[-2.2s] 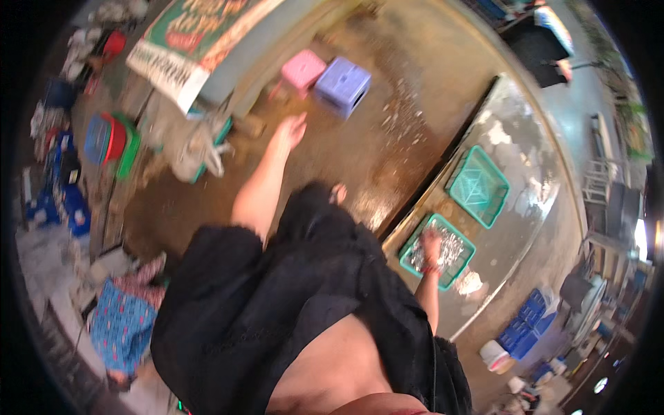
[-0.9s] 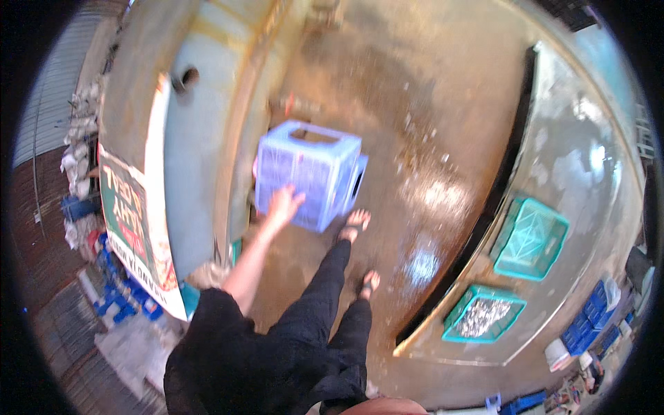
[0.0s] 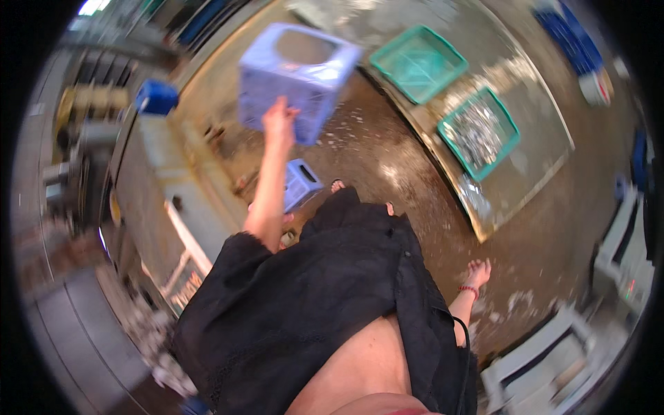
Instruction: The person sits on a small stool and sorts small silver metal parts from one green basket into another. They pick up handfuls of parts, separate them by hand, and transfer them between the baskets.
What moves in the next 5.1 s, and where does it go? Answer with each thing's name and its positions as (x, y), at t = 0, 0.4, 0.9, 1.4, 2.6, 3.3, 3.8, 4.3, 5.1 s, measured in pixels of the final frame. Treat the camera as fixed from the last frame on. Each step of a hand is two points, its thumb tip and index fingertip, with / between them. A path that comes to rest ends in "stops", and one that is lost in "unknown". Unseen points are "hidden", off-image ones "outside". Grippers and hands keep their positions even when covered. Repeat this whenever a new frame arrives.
purple plastic stool: (295, 82) (305, 95) (328, 96) (321, 142) (393, 157) (384, 152) stops
green plastic sorting basket: (418, 64) (418, 64) (418, 64) (418, 64) (418, 64) (418, 64) (418, 64) (417, 67) (442, 79)
left hand: (281, 98)/(289, 106) (302, 99)/(290, 108) (331, 106)/(317, 97) (330, 151)/(315, 139) (416, 127)/(414, 124) (416, 123)/(416, 117) (373, 106)/(369, 108) (391, 72)/(393, 77) (412, 92)/(423, 86)
right hand: (484, 262)/(487, 258) (460, 267)/(459, 263) (445, 271)/(442, 269) (500, 201)/(499, 197) (471, 163)/(470, 160) (487, 181)/(500, 187) (447, 154)/(446, 159) (448, 167)/(449, 169) (471, 158)/(478, 149)

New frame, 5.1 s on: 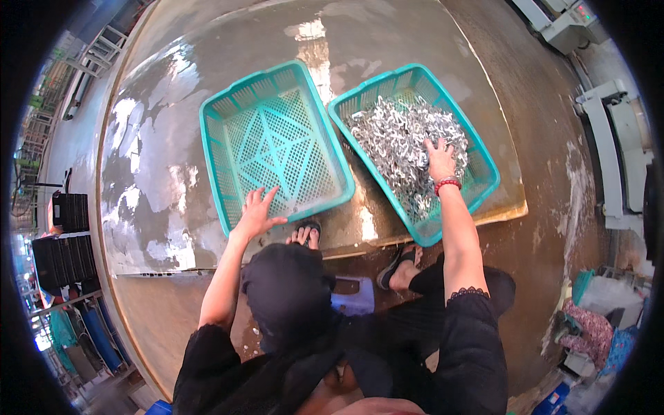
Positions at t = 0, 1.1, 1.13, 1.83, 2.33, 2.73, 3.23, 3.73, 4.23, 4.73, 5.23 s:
green plastic sorting basket: (275, 148) (276, 165) (276, 170) (279, 154) (283, 180) stops
handful of silver metal hooks: (434, 148) (313, 106) (307, 112) (306, 151) (282, 187) (277, 184) (291, 181) (272, 171) (280, 181) stops
left hand: (278, 217)/(274, 188) (266, 206)/(263, 180) (254, 199)/(250, 173) (326, 234)/(310, 210) (246, 188)/(268, 179) (257, 175)/(264, 174) (285, 192)/(269, 170) (267, 179)/(266, 176) (275, 172)/(277, 177) (267, 177)/(266, 174) (267, 185)/(269, 188)
right hand: (437, 164)/(428, 142) (325, 91)/(324, 89) (323, 95)/(319, 93) (312, 126)/(309, 125) (283, 165)/(275, 155) (294, 163)/(285, 168) (313, 169)/(321, 148) (279, 171)/(275, 164) (289, 165)/(279, 169) (279, 171)/(274, 167) (279, 174)/(277, 164)

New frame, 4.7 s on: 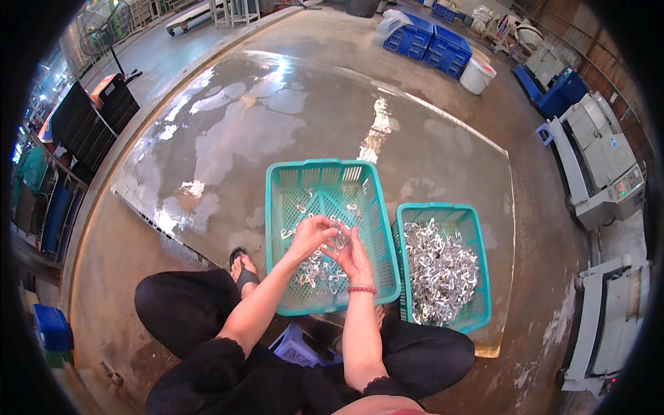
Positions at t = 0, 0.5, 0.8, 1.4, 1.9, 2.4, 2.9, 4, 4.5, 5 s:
handful of silver metal hooks: (336, 238) (338, 236) (340, 236) (340, 236) (333, 239) (331, 238) (323, 235) (335, 243) (332, 247) (331, 232)
left hand: (333, 229)/(331, 226) (329, 235)/(326, 237) (332, 230)/(330, 235) (328, 232)/(327, 238) (328, 232)/(327, 238) (312, 209)/(307, 202) (309, 222)/(306, 213) (334, 248)/(335, 231) (330, 245)/(331, 226) (330, 226)/(329, 215)
right hand: (344, 230)/(338, 224) (347, 233)/(347, 225) (355, 232)/(352, 231) (349, 236)/(348, 234) (345, 236)/(346, 234) (336, 235)/(333, 236) (346, 239)/(346, 234) (343, 240)/(338, 237) (344, 244)/(341, 241) (343, 244)/(346, 230)

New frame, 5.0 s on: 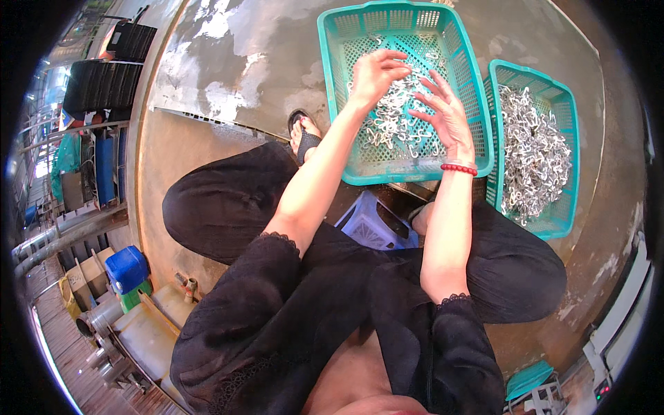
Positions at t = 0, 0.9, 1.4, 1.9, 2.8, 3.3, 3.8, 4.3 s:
handful of silver metal hooks: (410, 81) (420, 95) (416, 102) (399, 98) (418, 94) (424, 90) (417, 107) (420, 91)
left hand: (408, 72)/(405, 59) (419, 85)/(428, 74) (413, 100)/(417, 92) (398, 115)/(398, 90) (413, 95)/(412, 88) (408, 85)/(413, 85) (409, 93)/(413, 96) (408, 94)/(408, 89)
right hand: (428, 96)/(429, 80) (428, 103)/(423, 95) (426, 111)/(421, 104) (458, 92)/(467, 86) (428, 102)/(428, 95) (436, 96)/(430, 92) (443, 96)/(432, 93) (434, 96)/(428, 93)

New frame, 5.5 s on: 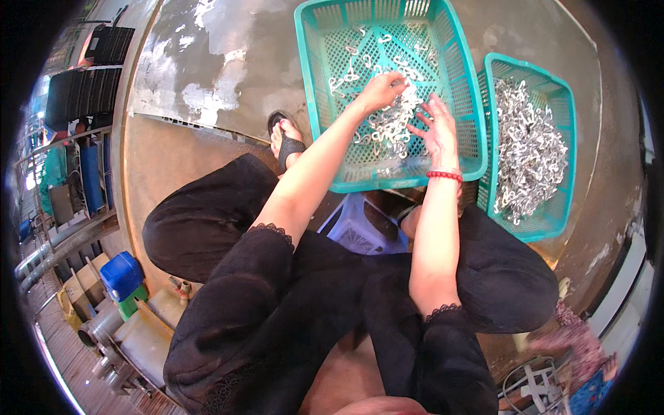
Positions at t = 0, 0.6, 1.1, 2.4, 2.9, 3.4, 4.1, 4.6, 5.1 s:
handful of silver metal hooks: (411, 95) (415, 95) (410, 102) (394, 85) (404, 84) (397, 89) (411, 79) (405, 97) (400, 103)
left hand: (405, 89)/(404, 86) (379, 64)/(386, 66) (402, 109)/(407, 92) (388, 75)/(384, 76) (392, 81)/(387, 81) (375, 83)/(367, 66) (402, 84)/(401, 70) (397, 104)/(394, 96) (393, 119)/(390, 88)
right hand: (432, 99)/(427, 95) (455, 97)/(440, 82) (433, 93)/(421, 80) (405, 91)/(401, 90) (421, 86)/(427, 78) (429, 88)/(432, 79) (416, 81)/(428, 64) (414, 96)/(424, 82) (462, 83)/(465, 76)

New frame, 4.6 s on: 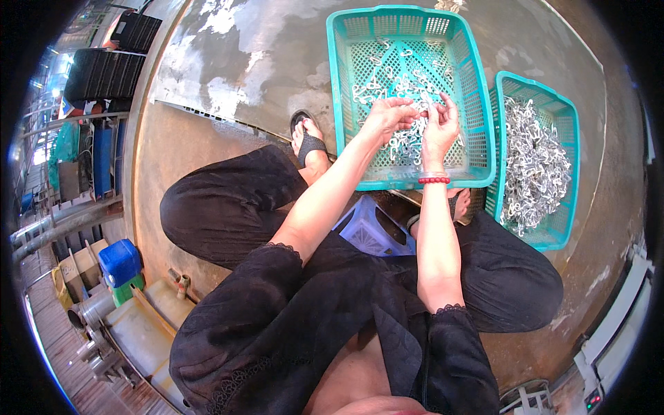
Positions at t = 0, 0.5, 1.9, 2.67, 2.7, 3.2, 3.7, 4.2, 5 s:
handful of silver metal hooks: (424, 108) (418, 116) (425, 93) (432, 94) (433, 95) (417, 107) (420, 96) (417, 91) (413, 97)
left hand: (416, 113)/(413, 107) (410, 130)/(410, 101) (414, 86)/(412, 86) (423, 98)/(421, 89) (424, 98)/(422, 90) (401, 116)/(393, 111) (411, 99)/(411, 100) (402, 88)/(403, 92) (405, 92)/(401, 95)
right hand: (433, 107)/(442, 95) (476, 98)/(478, 93) (440, 95)/(434, 95) (446, 98)/(445, 89) (446, 98)/(445, 91) (430, 107)/(426, 100) (424, 97)/(423, 90) (418, 99)/(418, 93) (438, 102)/(436, 100)

